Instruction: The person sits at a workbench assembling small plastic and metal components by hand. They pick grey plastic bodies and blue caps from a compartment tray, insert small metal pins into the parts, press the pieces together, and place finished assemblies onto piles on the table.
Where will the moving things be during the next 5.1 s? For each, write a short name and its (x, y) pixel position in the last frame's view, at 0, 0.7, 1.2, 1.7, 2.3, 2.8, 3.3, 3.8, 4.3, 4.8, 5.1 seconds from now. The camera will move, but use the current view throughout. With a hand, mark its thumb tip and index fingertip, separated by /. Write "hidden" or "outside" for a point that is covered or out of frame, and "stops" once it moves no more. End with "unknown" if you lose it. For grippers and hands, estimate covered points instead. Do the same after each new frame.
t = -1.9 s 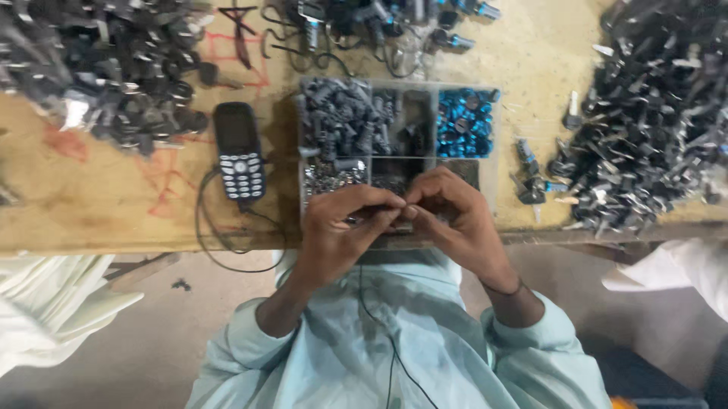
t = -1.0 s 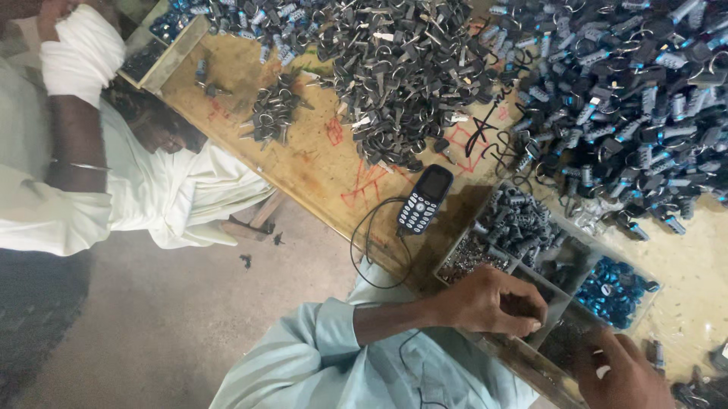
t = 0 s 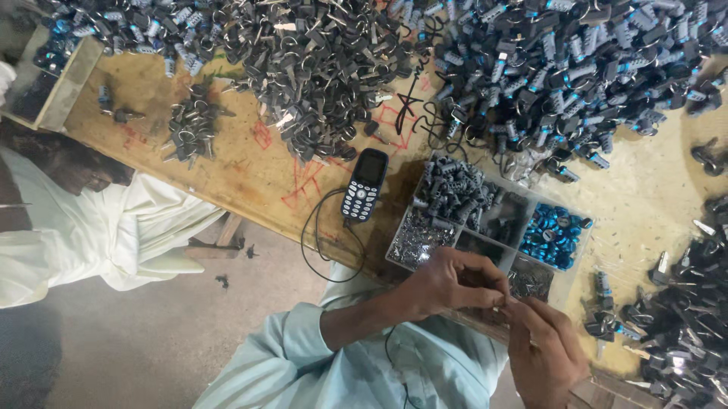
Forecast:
grey plastic lock body: hidden hidden (506, 220) (492, 271) (489, 297) (485, 299) (487, 295) (483, 299) (469, 298) (481, 328) (493, 322)
left hand: (496, 300)/(503, 292) (469, 289)/(472, 289) (457, 260)/(463, 260) (474, 273)/(475, 274) (476, 296)/(471, 295) (474, 300)/(468, 296) (478, 292)/(471, 292) (471, 298)/(463, 297) (458, 296)/(451, 295) (466, 322)/(461, 319) (481, 322)/(472, 319)
right hand: (516, 307)/(524, 302) (503, 237)/(496, 216) (504, 216)/(501, 207) (497, 283)/(493, 255) (506, 301)/(500, 284) (496, 301)/(496, 283) (500, 299)/(497, 279) (493, 302)/(491, 285) (484, 300)/(479, 284) (486, 329)/(483, 303) (505, 325)/(503, 303)

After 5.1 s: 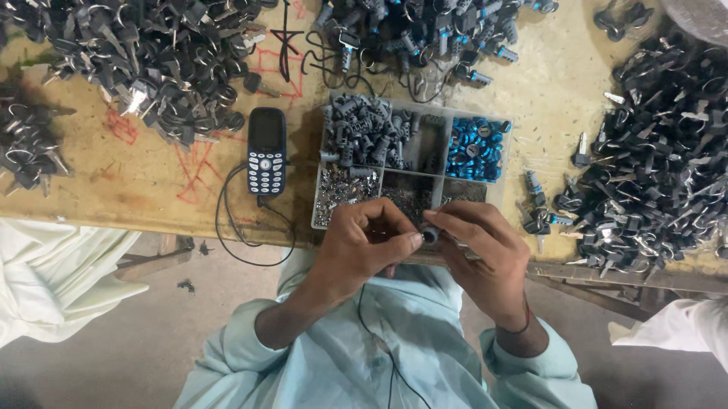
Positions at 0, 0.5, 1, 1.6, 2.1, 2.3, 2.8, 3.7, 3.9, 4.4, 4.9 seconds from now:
grey plastic lock body: (430, 236) (425, 231) (461, 211) (411, 203) (411, 205) (413, 205) (435, 199) (425, 200) (422, 199) (416, 193) (409, 187)
blue metal cap: hidden hidden hidden hidden (496, 146) (500, 153) (452, 194) (443, 198) (446, 197) (435, 192) (423, 186)
assembled lock cylinder with keys: (536, 197) (536, 197) (536, 197) (536, 197) (536, 197) (536, 197) (536, 197) (536, 197) (536, 197) (536, 197) (531, 178)
left hand: (416, 240)/(409, 240) (417, 230)/(408, 232) (459, 234)/(456, 206) (437, 220)/(441, 206) (428, 223)/(432, 209) (427, 219)/(431, 207) (413, 218)/(429, 204) (393, 226)/(414, 210) (394, 226)/(409, 213) (409, 223)/(420, 188) (403, 197)/(403, 176)
right hand: (444, 235)/(433, 213) (446, 229)/(441, 209) (465, 223)/(478, 199) (488, 159)/(493, 147) (504, 154)/(494, 137) (506, 155)/(497, 147) (453, 210)/(444, 186) (445, 201)/(436, 188) (452, 202)/(441, 190) (438, 208)/(433, 193) (517, 204)/(541, 187)

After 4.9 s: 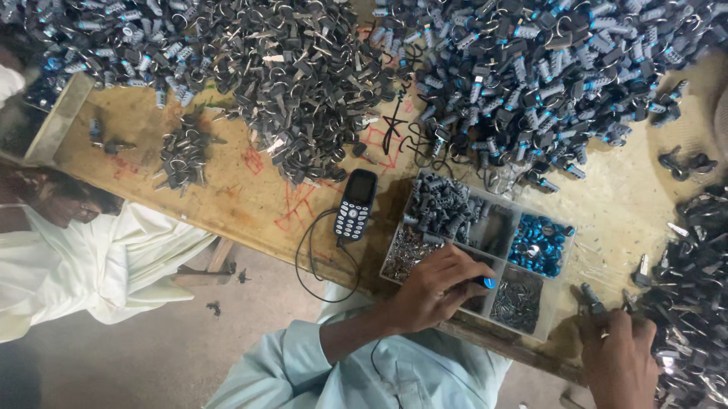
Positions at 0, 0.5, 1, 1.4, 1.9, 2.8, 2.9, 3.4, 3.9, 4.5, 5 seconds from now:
grey plastic lock body: (475, 281) (479, 290) (496, 309) (495, 321) (495, 337) (582, 356) stops
blue metal cap: (489, 283) (494, 294) (509, 313) (507, 325) (505, 340) (581, 348) stops
assembled lock cylinder with keys: (594, 302) (599, 303) (642, 361) hidden hidden (583, 290) stops
black-headed keys on a ring: hidden hidden (667, 351) (540, 333) (521, 333) (573, 330) stops
left hand: (484, 292)/(490, 274) (495, 311)/(504, 293) (510, 337)/(523, 319) (507, 346)/(528, 331) (498, 358)/(508, 340) (428, 297)/(431, 286) (435, 294)/(432, 283) (447, 288)/(448, 278) (474, 302)/(484, 295) (485, 310)/(488, 305) (472, 304)/(473, 300)
right hand: (576, 323)/(603, 313) (591, 347)/(592, 324) (720, 354)/(687, 342) (560, 334)/(569, 323) (537, 343)/(528, 314) (494, 312)/(491, 298) (467, 311)/(468, 300) (470, 298)/(471, 287) (490, 306)/(485, 300) (505, 318)/(507, 304) (534, 312)/(536, 299)

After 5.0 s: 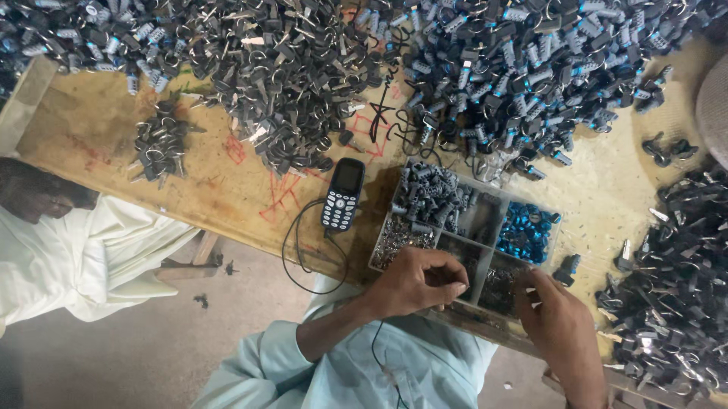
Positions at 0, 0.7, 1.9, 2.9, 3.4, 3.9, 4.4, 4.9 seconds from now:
grey plastic lock body: hidden hidden hidden (454, 226) (465, 280) (477, 282) (470, 293) (468, 282)
left hand: (461, 290)/(462, 286) (478, 291)/(483, 284) (449, 288)/(454, 289) (429, 316)/(433, 314) (453, 283)/(453, 282) (474, 287)/(467, 283) (478, 303)/(484, 290) (484, 294)/(489, 282)
right hand: (520, 295)/(523, 283) (489, 301)/(496, 291) (498, 262)/(502, 251) (467, 240)/(456, 226) (475, 288)/(467, 268) (500, 309)/(486, 274) (540, 247)/(546, 242) (573, 238)/(572, 222)

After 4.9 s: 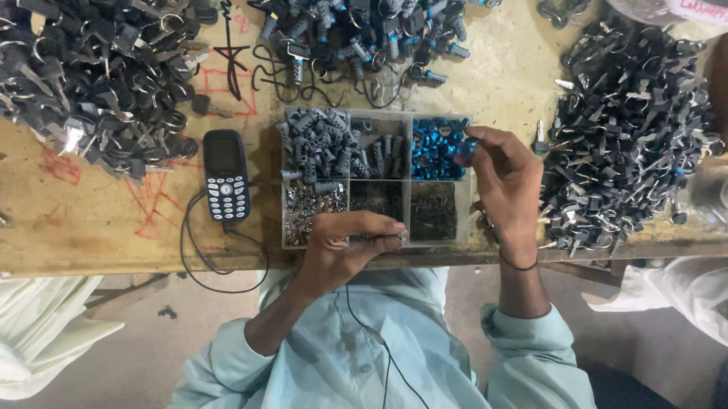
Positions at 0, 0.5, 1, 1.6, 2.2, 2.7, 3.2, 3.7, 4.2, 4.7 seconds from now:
assembled lock cylinder with keys: (490, 172) (490, 172) (490, 172) (490, 172) (491, 221) (516, 212) (498, 224) (495, 307) hidden hidden
grey plastic lock body: (375, 237) (411, 237) (431, 261) (424, 251) hidden hidden (420, 272) hidden hidden hidden
blue metal cap: (468, 145) (463, 209) (440, 254) (432, 251) hidden hidden (435, 271) hidden hidden hidden
left hand: (395, 243)/(397, 230) (410, 247)/(418, 235) (421, 282)/(432, 270) (426, 258)/(433, 239) (436, 252)/(453, 226) (414, 261)/(437, 239) (422, 282)/(431, 262) (405, 287)/(424, 261) (339, 239)/(328, 238) (321, 244)/(309, 244)
right hand: (473, 148)/(468, 131) (465, 211)/(464, 193) (449, 257)/(447, 249) (477, 246)/(473, 225) (473, 256)/(479, 243) (473, 256)/(471, 222) (449, 277)/(430, 238) (499, 330)/(452, 296) (399, 249)/(398, 236) (383, 248)/(385, 234)

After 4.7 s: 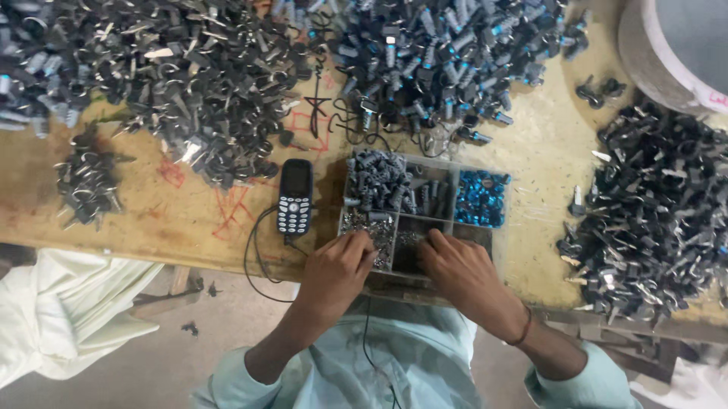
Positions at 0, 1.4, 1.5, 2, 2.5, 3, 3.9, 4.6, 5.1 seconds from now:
left hand: (374, 253)/(365, 250) (377, 238)/(378, 231) (376, 235)/(378, 225) (400, 245)/(400, 236) (434, 251)/(438, 244) (442, 259)/(449, 251) (435, 261)/(438, 259) (445, 276)/(450, 272) (426, 292)/(433, 289)
right hand: (426, 265)/(429, 253) (434, 246)/(437, 235) (436, 244)/(438, 234) (441, 247)/(439, 249) (459, 254)/(448, 258) (454, 255)/(442, 258) (477, 257)/(483, 249) (460, 287)/(464, 277) (442, 298)/(437, 288)

